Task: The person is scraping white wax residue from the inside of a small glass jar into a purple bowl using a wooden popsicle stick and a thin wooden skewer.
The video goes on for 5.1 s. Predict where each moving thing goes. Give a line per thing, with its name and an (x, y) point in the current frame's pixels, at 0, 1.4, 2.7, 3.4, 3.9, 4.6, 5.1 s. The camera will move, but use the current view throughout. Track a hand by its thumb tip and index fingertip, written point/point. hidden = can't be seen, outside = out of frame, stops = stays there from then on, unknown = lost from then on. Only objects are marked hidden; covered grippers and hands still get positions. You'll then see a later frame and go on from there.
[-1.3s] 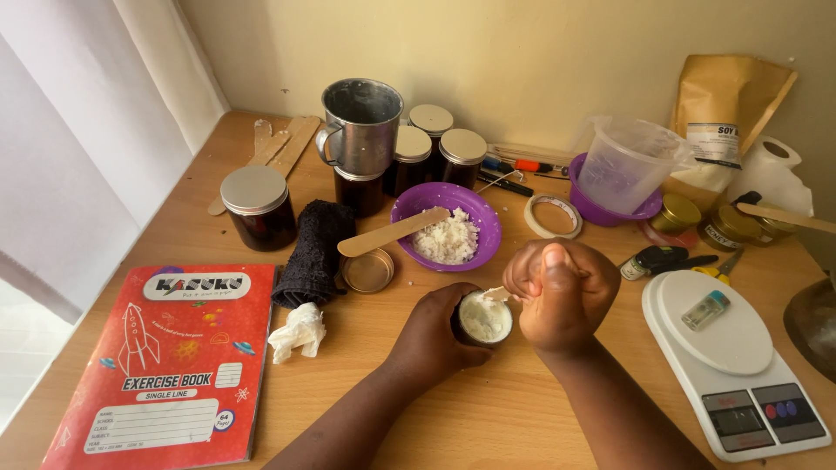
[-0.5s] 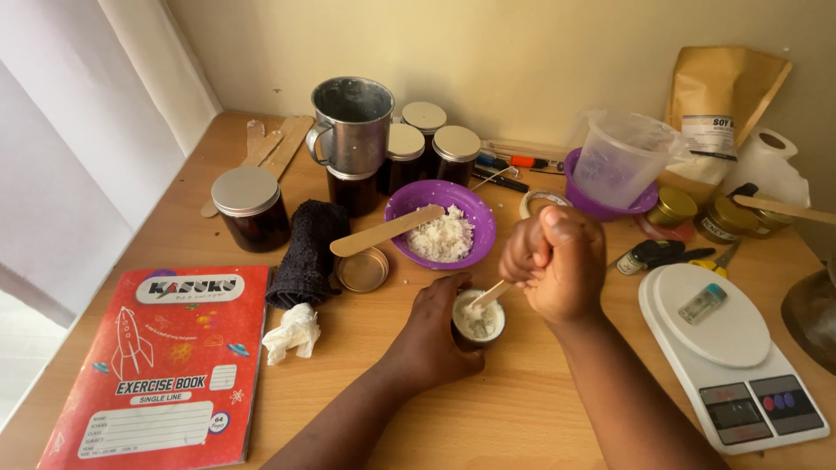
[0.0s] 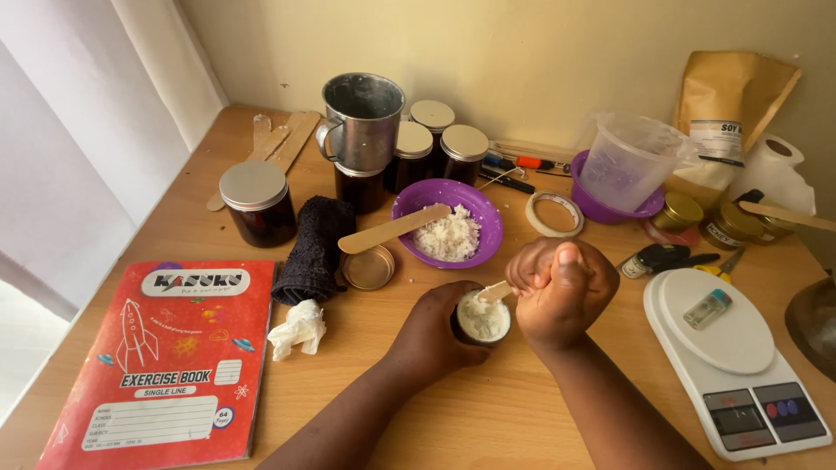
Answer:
pale wooden stick with a flat-cut tip: (504, 289) hidden (485, 302) (504, 292) (484, 306) (489, 298) (492, 292)
right hand: (565, 241)/(545, 290) (519, 261)/(515, 312) (505, 241)/(503, 293) (554, 235)/(542, 292) (526, 252)/(530, 303) (550, 278)/(535, 323) (532, 234)/(529, 283)

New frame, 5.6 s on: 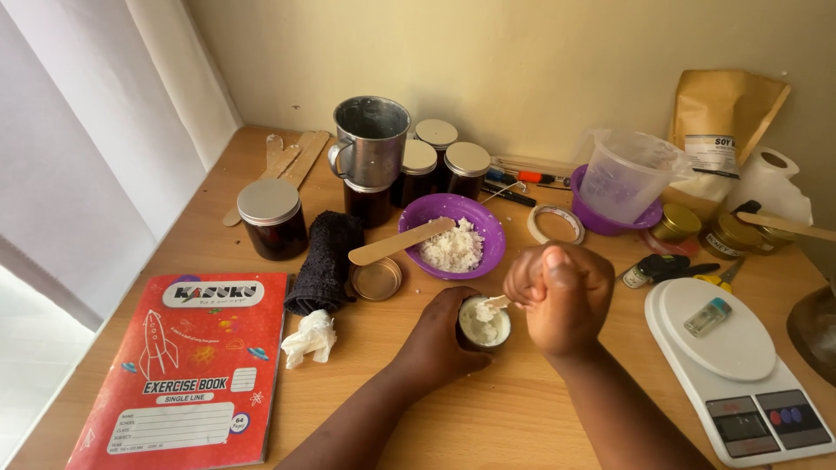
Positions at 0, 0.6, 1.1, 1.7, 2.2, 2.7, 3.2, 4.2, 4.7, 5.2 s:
small open jar of white wax: (482, 324) (478, 327) (481, 324) (488, 330) (471, 229) (465, 204) (472, 201) (470, 212) (468, 200) (467, 211)
pale wooden stick with a flat-cut tip: (503, 302) hidden hidden (497, 302) (570, 225) (543, 210) (542, 221) (562, 215) (551, 223) (538, 225)
left hand: (490, 363)/(478, 300) (479, 358)/(479, 308) (489, 361)/(477, 296) (497, 359)/(492, 305) (485, 249)/(481, 194) (449, 221)/(482, 174) (456, 220)/(491, 176) (448, 220)/(496, 198) (439, 199)/(486, 184) (462, 203)/(493, 194)
right hand: (553, 253)/(544, 301) (476, 256)/(492, 307) (530, 265)/(529, 317) (504, 250)/(522, 289) (584, 197)/(558, 208) (539, 211)/(534, 210) (543, 230)/(535, 234) (565, 194)/(546, 208) (551, 211)/(539, 220) (526, 219)/(516, 232)

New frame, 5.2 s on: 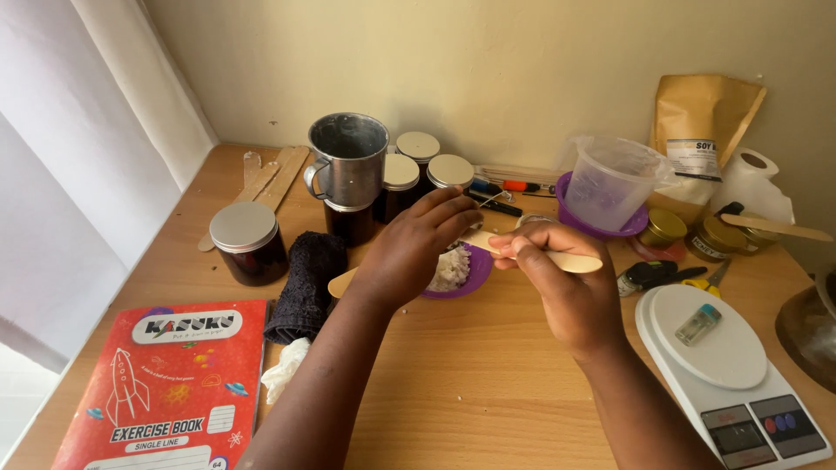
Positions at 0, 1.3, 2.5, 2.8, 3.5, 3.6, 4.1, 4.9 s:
small open jar of white wax: (452, 235) (423, 191) (478, 349) stops
pale wooden stick with a flat-cut tip: (525, 251) (524, 250) (522, 242) (506, 248) (504, 242) (504, 243) (507, 246) (479, 260)
tan wooden popsicle stick: (366, 272) (366, 272) (403, 258) (399, 256) (417, 254) (421, 257) (428, 262) (409, 272)
left hand: (447, 225)/(478, 215) (428, 215)/(417, 160) (381, 299)/(351, 257) (356, 294)/(349, 273) (402, 271)/(382, 246) (402, 268)/(384, 245) (400, 272)/(392, 252) (377, 273)/(381, 270)
right hand: (513, 244)/(503, 258) (514, 234)/(514, 247) (517, 250)/(511, 248) (509, 262)/(499, 246) (501, 244)/(498, 245) (500, 242)/(497, 243) (509, 226)/(494, 239) (488, 280)/(472, 270)

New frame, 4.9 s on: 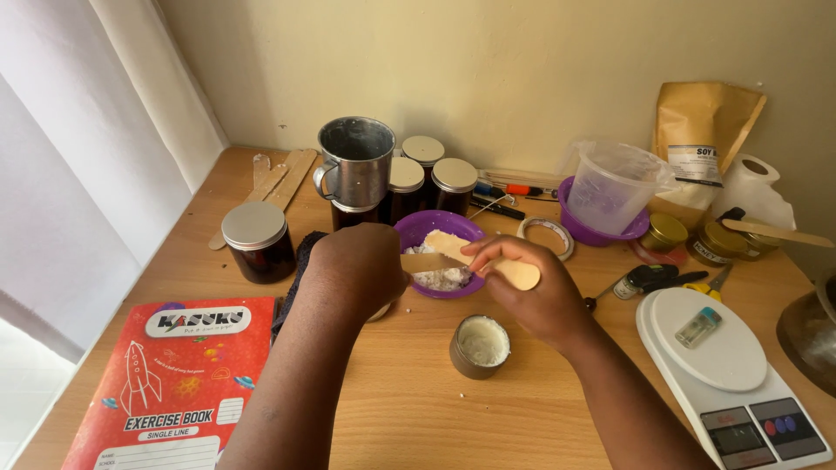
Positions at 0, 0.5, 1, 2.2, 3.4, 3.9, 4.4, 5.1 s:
pale wooden stick with a flat-cut tip: (481, 258) (488, 260) (517, 236) (493, 246) (520, 244) (524, 244) (537, 242) (486, 239)
tan wooden popsicle stick: (413, 264) (397, 249) (424, 263) (427, 258) (422, 256) (422, 258) (411, 254) (423, 258)
left hand: (382, 270)/(385, 268) (366, 262)/(362, 258) (404, 281)/(388, 262) (414, 261)/(417, 267) (395, 259)/(402, 255) (375, 279)/(383, 266) (376, 267)/(378, 264) (390, 263)/(398, 263)
right hand: (490, 277)/(474, 268) (493, 282)/(481, 277) (521, 218)/(507, 227) (498, 247)/(490, 246) (528, 237)/(517, 245) (534, 235)/(523, 243) (550, 229)/(540, 228) (493, 246)/(483, 228)

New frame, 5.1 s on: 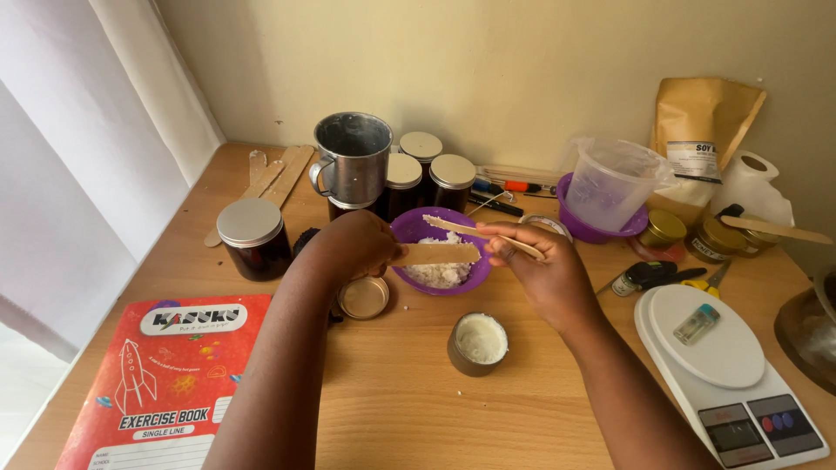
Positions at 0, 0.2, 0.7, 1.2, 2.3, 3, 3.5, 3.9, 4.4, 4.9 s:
pale wooden stick with a flat-cut tip: (485, 235) (482, 246) (489, 240) (514, 233) (512, 232) (489, 244) (514, 241) (510, 236) (494, 245) (499, 232)
tan wooden popsicle stick: (421, 255) (421, 255) (422, 247) (406, 242) (412, 249) (422, 254) (409, 248) (406, 246) (396, 240) (395, 239)
left hand: (387, 259)/(396, 260) (392, 257)/(401, 256) (396, 249)/(403, 246) (383, 244)/(386, 243) (383, 248)/(390, 242) (392, 256)/(398, 254) (386, 247)/(389, 243) (383, 246)/(384, 242) (361, 253)/(371, 245) (385, 212)/(359, 258)
right hand: (491, 242)/(481, 225) (480, 250)/(475, 236) (512, 239)/(504, 241) (537, 228)/(527, 231) (544, 214)/(519, 215) (498, 260)/(486, 253) (528, 254)/(517, 251) (520, 252)/(513, 228) (505, 261)/(488, 249) (509, 241)/(498, 229)

